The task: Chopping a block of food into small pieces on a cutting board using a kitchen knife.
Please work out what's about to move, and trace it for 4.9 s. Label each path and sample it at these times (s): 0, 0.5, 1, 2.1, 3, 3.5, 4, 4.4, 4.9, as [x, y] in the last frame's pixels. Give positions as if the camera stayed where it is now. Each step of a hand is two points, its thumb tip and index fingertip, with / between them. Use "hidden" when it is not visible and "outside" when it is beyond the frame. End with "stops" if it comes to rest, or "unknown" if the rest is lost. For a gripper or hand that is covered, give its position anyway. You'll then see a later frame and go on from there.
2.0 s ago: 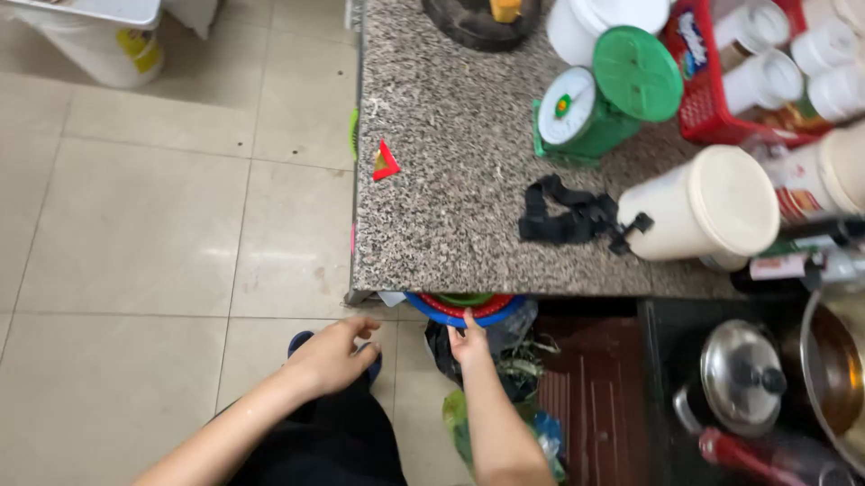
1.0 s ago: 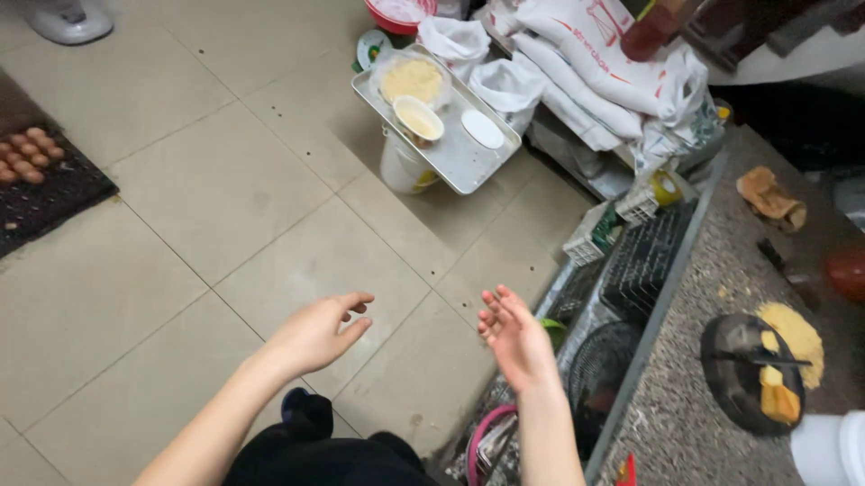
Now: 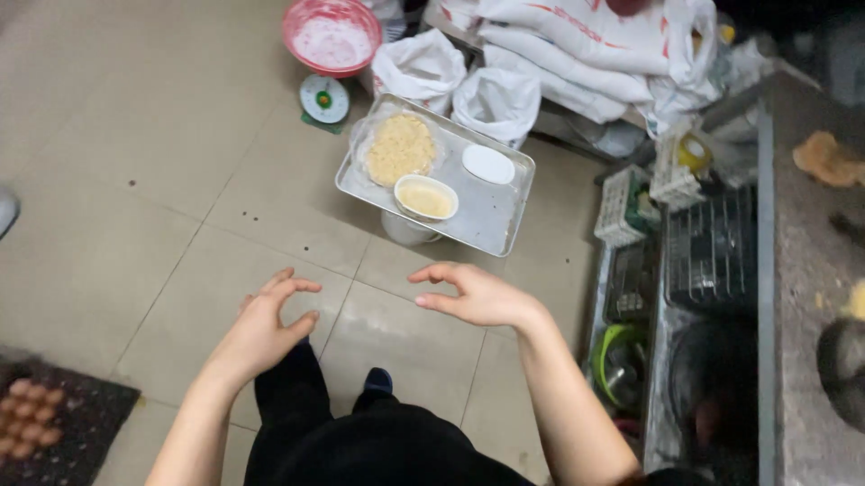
long thin knife with black handle: [592, 155] [592, 155] [592, 155] [592, 155] [354, 47] [304, 106] [279, 126] [271, 116] [282, 120]
bunch of yellow food strips: [621, 121] [621, 121] [621, 121] [621, 121] [621, 121] [320, 56] [296, 31] [286, 18] [269, 1]
left hand: [314, 312]/[314, 285] [227, 249]/[234, 254] [328, 219]/[337, 211] [325, 143]/[333, 142] [324, 100]/[326, 101] [328, 105]/[329, 99] [324, 113]/[332, 107] [325, 118]/[332, 112] [323, 113]/[327, 106]
right hand: [420, 296]/[408, 274] [370, 270]/[372, 271] [401, 258]/[403, 255] [399, 187]/[402, 185] [342, 152]/[360, 139] [289, 192]/[307, 187] [260, 210]/[277, 209] [248, 199]/[267, 198] [263, 197]/[281, 197]

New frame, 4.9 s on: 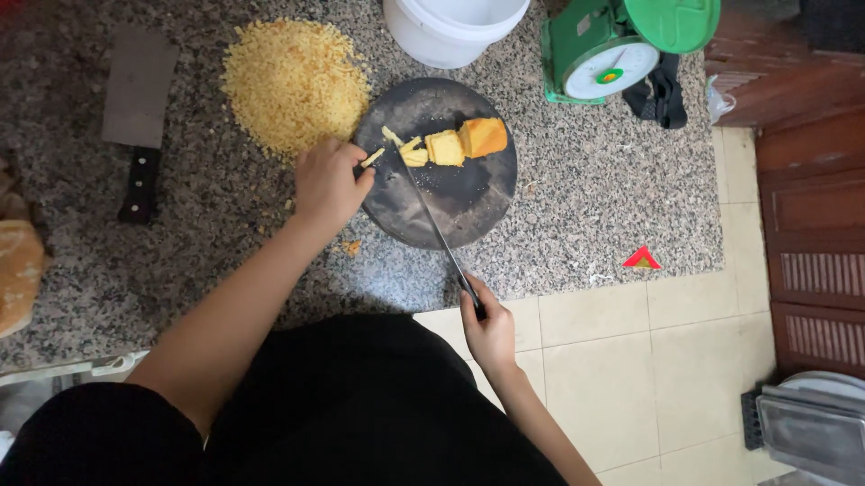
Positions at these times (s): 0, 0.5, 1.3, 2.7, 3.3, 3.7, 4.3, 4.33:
long thin knife with black handle: [441, 236] [419, 233] [415, 227] [557, 221] [483, 217] stops
cleaver with black handle: [138, 113] [138, 113] [138, 113] [177, 152] [339, 149] [304, 233] [293, 222] [293, 220]
left hand: [369, 172]/[361, 161] [363, 166]/[359, 164] [362, 163]/[359, 164] [214, 226]/[189, 222] [350, 261]/[345, 233] [329, 195]/[327, 181] [333, 204]/[325, 187] [332, 204]/[324, 188]
right hand: [462, 295]/[464, 276] [449, 293]/[451, 271] [446, 284]/[448, 261] [553, 285]/[576, 268] [372, 218]/[381, 189] [378, 275]/[381, 245] stops

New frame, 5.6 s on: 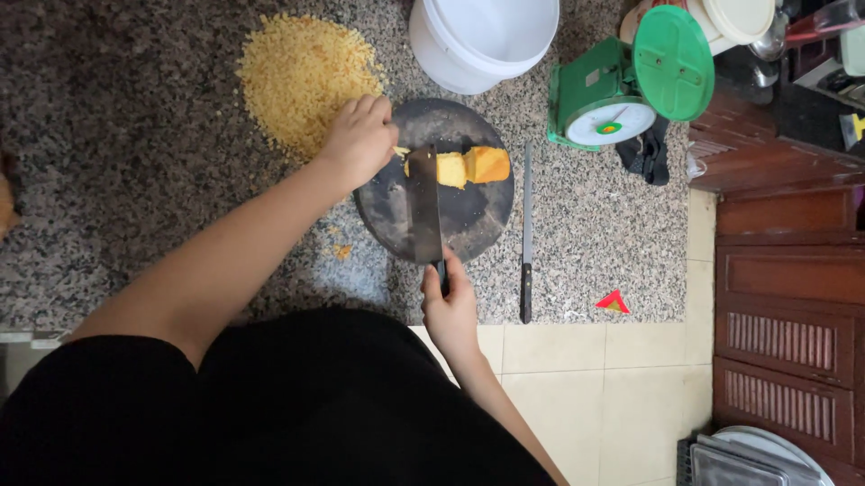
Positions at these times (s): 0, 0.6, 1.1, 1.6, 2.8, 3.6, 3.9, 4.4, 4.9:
cleaver with black handle: [426, 213] [417, 197] [414, 193] [410, 194] [404, 197] [475, 211] [474, 206] [422, 204] [418, 201]
bunch of yellow food strips: [432, 170] [432, 170] [432, 170] [432, 170] [432, 170] [445, 165] [448, 160] [431, 160] [431, 160]
left hand: [390, 154]/[389, 148] [388, 160]/[382, 151] [382, 161]/[378, 156] [378, 162]/[377, 155] [367, 169]/[363, 153] [436, 161]/[429, 151] [434, 154]/[429, 153] [380, 164]/[376, 158] [380, 169]/[374, 156]
right hand: [426, 270]/[429, 244] [424, 253]/[428, 230] [420, 252]/[418, 229] [420, 251]/[421, 226] [413, 256]/[415, 225] [467, 268]/[474, 244] [466, 266]/[472, 240] [431, 261]/[432, 236] [427, 260]/[428, 234]

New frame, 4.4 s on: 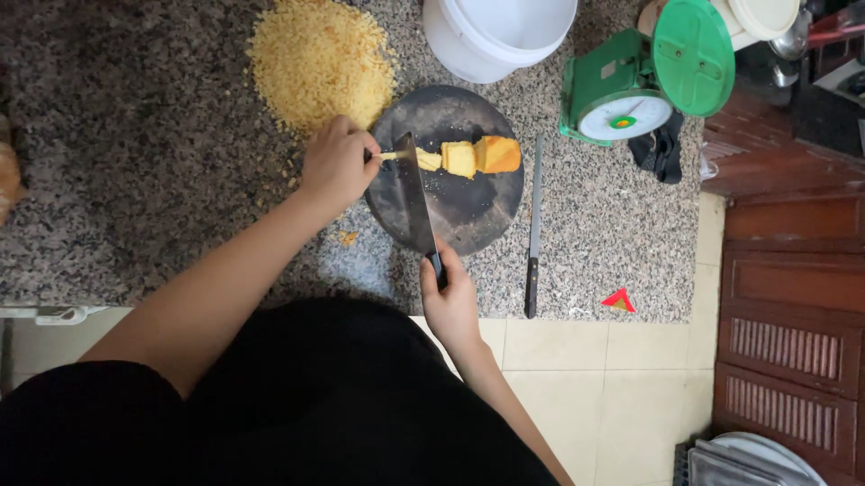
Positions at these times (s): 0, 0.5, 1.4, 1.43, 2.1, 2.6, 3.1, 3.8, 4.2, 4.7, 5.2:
cleaver with black handle: [416, 203] [413, 200] [401, 199] [402, 197] [424, 200] [407, 197] [474, 203] [433, 196] [417, 203] [410, 204] [405, 204]
left hand: [377, 162]/[373, 156] [376, 167]/[371, 154] [371, 164]/[367, 158] [371, 164]/[367, 158] [366, 159]/[361, 155] [355, 137]/[352, 126] [431, 161]/[433, 149] [392, 162]/[388, 158] [382, 167]/[378, 157] stops
right hand: [424, 261]/[426, 235] [420, 260]/[422, 233] [413, 258]/[413, 230] [413, 259]/[413, 230] [428, 261]/[431, 234] [417, 261]/[419, 232] [460, 260]/[465, 240] [435, 261]/[437, 239] [426, 262]/[427, 238] [421, 262]/[423, 236] [417, 261]/[417, 235]

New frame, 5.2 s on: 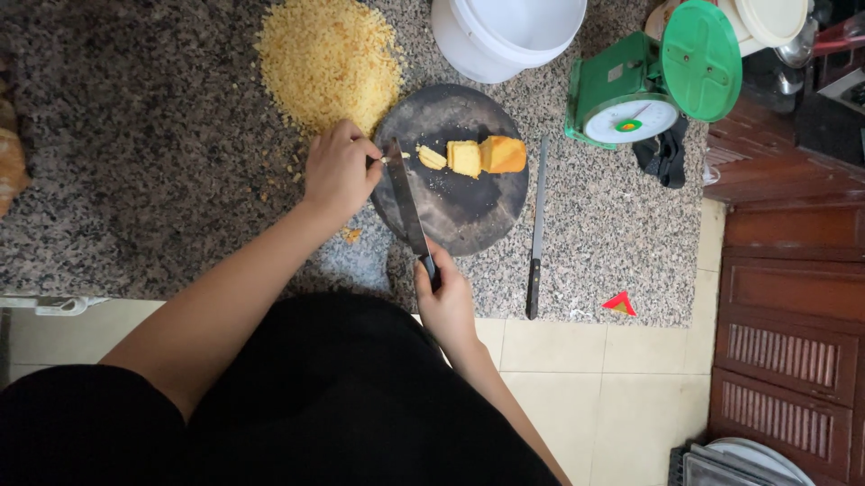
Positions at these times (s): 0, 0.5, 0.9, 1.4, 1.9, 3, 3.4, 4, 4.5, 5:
cleaver with black handle: [407, 205] [402, 201] [429, 195] [461, 203] [451, 214] [429, 199] [428, 194] stops
bunch of yellow food strips: [431, 158] [431, 158] [431, 158] [432, 154] [429, 158] [409, 151] [406, 148] [405, 150] stops
left hand: [378, 166]/[375, 159] [371, 160]/[367, 150] [377, 145]/[377, 135] [421, 162]/[426, 144] [419, 165]/[422, 147] [400, 163]/[395, 151] [400, 160]/[395, 147] [399, 160]/[395, 147] [392, 159]/[387, 147] [391, 161]/[387, 147]
right hand: [417, 263]/[418, 237] [413, 260]/[415, 231] [430, 258]/[436, 235] [451, 261]/[457, 239] [447, 273]/[452, 251] [433, 258]/[436, 235] [434, 250]/[435, 229] [436, 255]/[438, 229] [431, 253]/[434, 224] [430, 253]/[432, 224]

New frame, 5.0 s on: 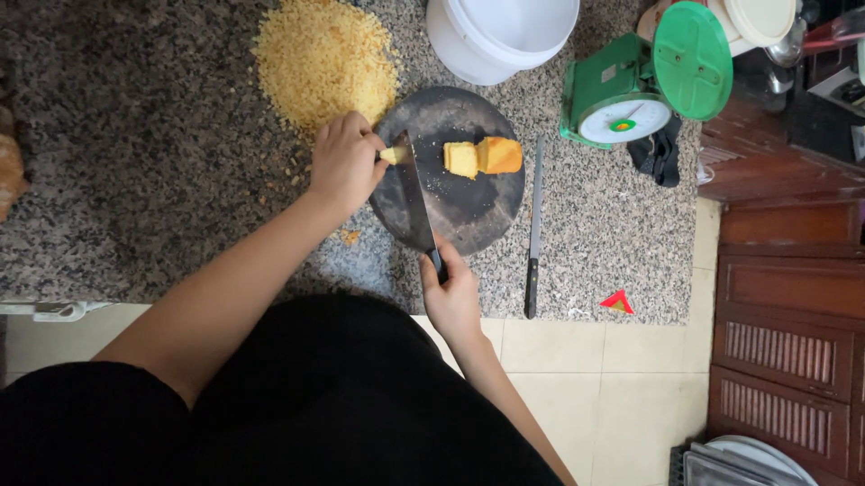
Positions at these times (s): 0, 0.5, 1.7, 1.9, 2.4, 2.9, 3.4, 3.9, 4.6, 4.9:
cleaver with black handle: [416, 198] [409, 197] [416, 192] [439, 200] [406, 195] [505, 218] [544, 221] [541, 216] [467, 208] [454, 211]
square yellow food slice: [461, 159] [461, 159] [461, 159] [461, 159] [461, 159] [461, 159] [507, 155] [494, 156] [424, 167] [421, 171]
left hand: [385, 166]/[380, 151] [383, 165]/[379, 154] [380, 163]/[377, 151] [379, 169]/[373, 156] [358, 153]/[355, 128] [464, 167]/[462, 149] [500, 172]/[497, 147] [489, 179]/[482, 169] [417, 189]/[400, 182] [417, 197]/[422, 148]
right hand: [423, 257]/[425, 228] [418, 255]/[421, 227] [424, 255]/[426, 226] [439, 260]/[443, 236] [412, 258]/[415, 228] [485, 280]/[491, 261] [514, 282]/[522, 263] [510, 274]/[516, 259] [467, 262]/[469, 245] [457, 262]/[461, 238]

